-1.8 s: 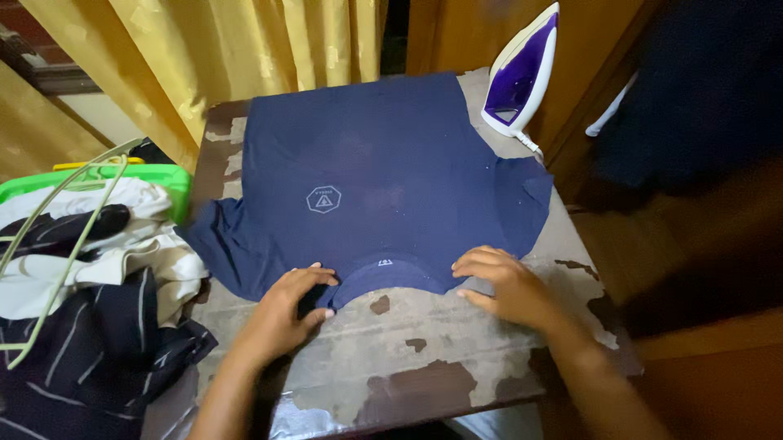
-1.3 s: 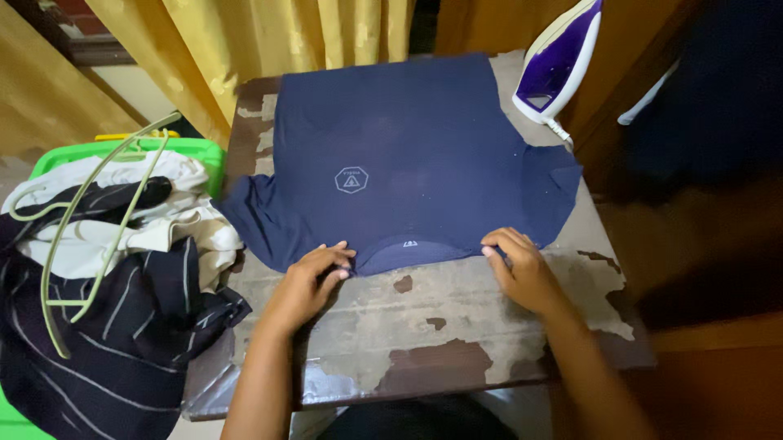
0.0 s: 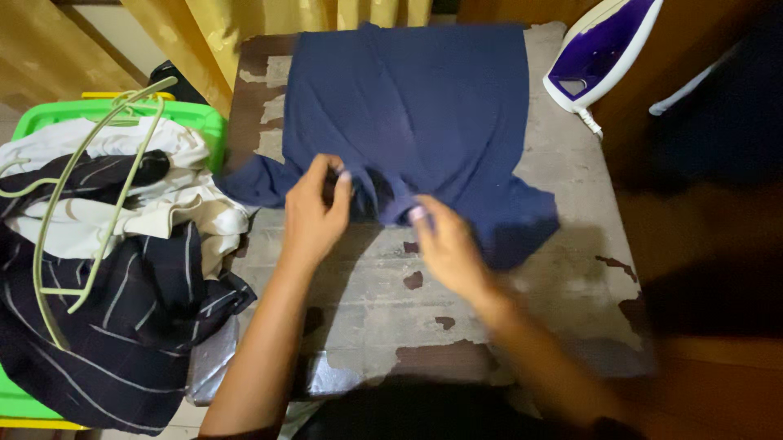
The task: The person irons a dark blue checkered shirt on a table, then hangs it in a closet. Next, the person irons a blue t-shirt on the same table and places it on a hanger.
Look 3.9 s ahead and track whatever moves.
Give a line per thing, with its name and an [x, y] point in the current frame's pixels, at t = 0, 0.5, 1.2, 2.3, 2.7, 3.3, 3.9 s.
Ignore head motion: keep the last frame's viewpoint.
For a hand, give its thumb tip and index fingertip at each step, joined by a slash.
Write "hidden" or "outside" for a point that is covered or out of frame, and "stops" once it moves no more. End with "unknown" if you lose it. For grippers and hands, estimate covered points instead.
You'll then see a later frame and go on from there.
navy blue t-shirt: [401, 141] [379, 134] [387, 149] [464, 263] [424, 269] [424, 259] [401, 249]
left hand: [343, 172]/[338, 171] [394, 171]/[380, 136] [361, 192]/[357, 147] [129, 130]/[221, 121] [281, 156]/[281, 150] [317, 149]/[308, 152] [310, 168]/[298, 159]
right hand: [417, 211]/[413, 200] [406, 181]/[406, 123] [493, 101]/[517, 116] outside [575, 130]/[562, 121] [519, 135]/[538, 141] [424, 163]/[434, 148]

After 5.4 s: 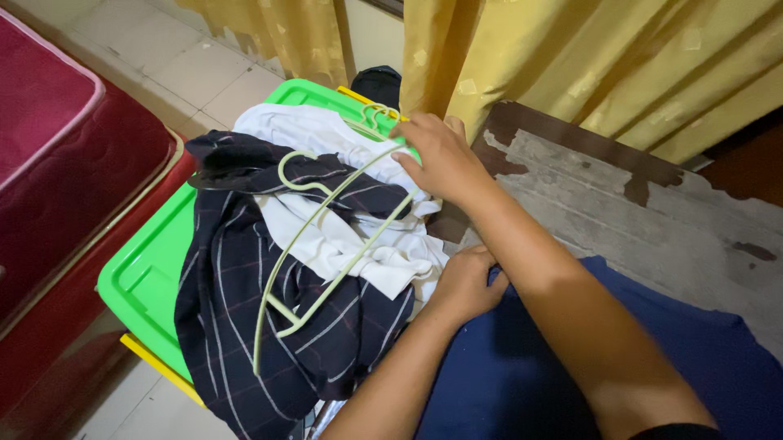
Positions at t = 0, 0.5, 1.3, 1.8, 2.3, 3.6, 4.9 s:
navy blue t-shirt: [538, 367] [544, 369] [606, 428] [584, 416] [599, 419] [623, 430] [636, 433]
pale green plastic hanger: [328, 238] [427, 152] [718, 275] outside outside [782, 330] [743, 321]
left hand: [511, 272]/[512, 257] [514, 272]/[509, 266] [541, 290]/[530, 273] [575, 269]/[570, 248] [581, 262]/[576, 250] [617, 274]/[621, 261] [625, 266]/[623, 262]
right hand: [397, 160]/[394, 137] [536, 150]/[535, 142] [774, 286]/outside outside outside outside [729, 311]/[733, 310]

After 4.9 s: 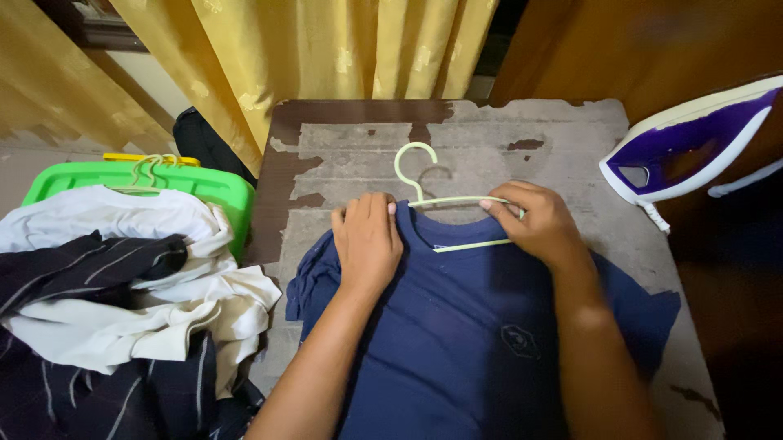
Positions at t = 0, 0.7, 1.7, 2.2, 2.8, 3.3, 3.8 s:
pale green plastic hanger: [428, 218] [420, 224] [404, 210] [403, 202] [418, 213] [421, 206] [448, 198]
left hand: [391, 205]/[391, 203] [406, 212]/[403, 213] [382, 199]/[379, 202] [381, 200]/[377, 201] [404, 214]/[400, 211] [386, 208]/[382, 207] [369, 202]/[368, 204]
right hand: [485, 203]/[492, 201] [464, 211]/[484, 212] [503, 242]/[500, 224] [556, 211]/[550, 213] [515, 199]/[509, 202] [482, 210]/[482, 208] [493, 203]/[503, 197]

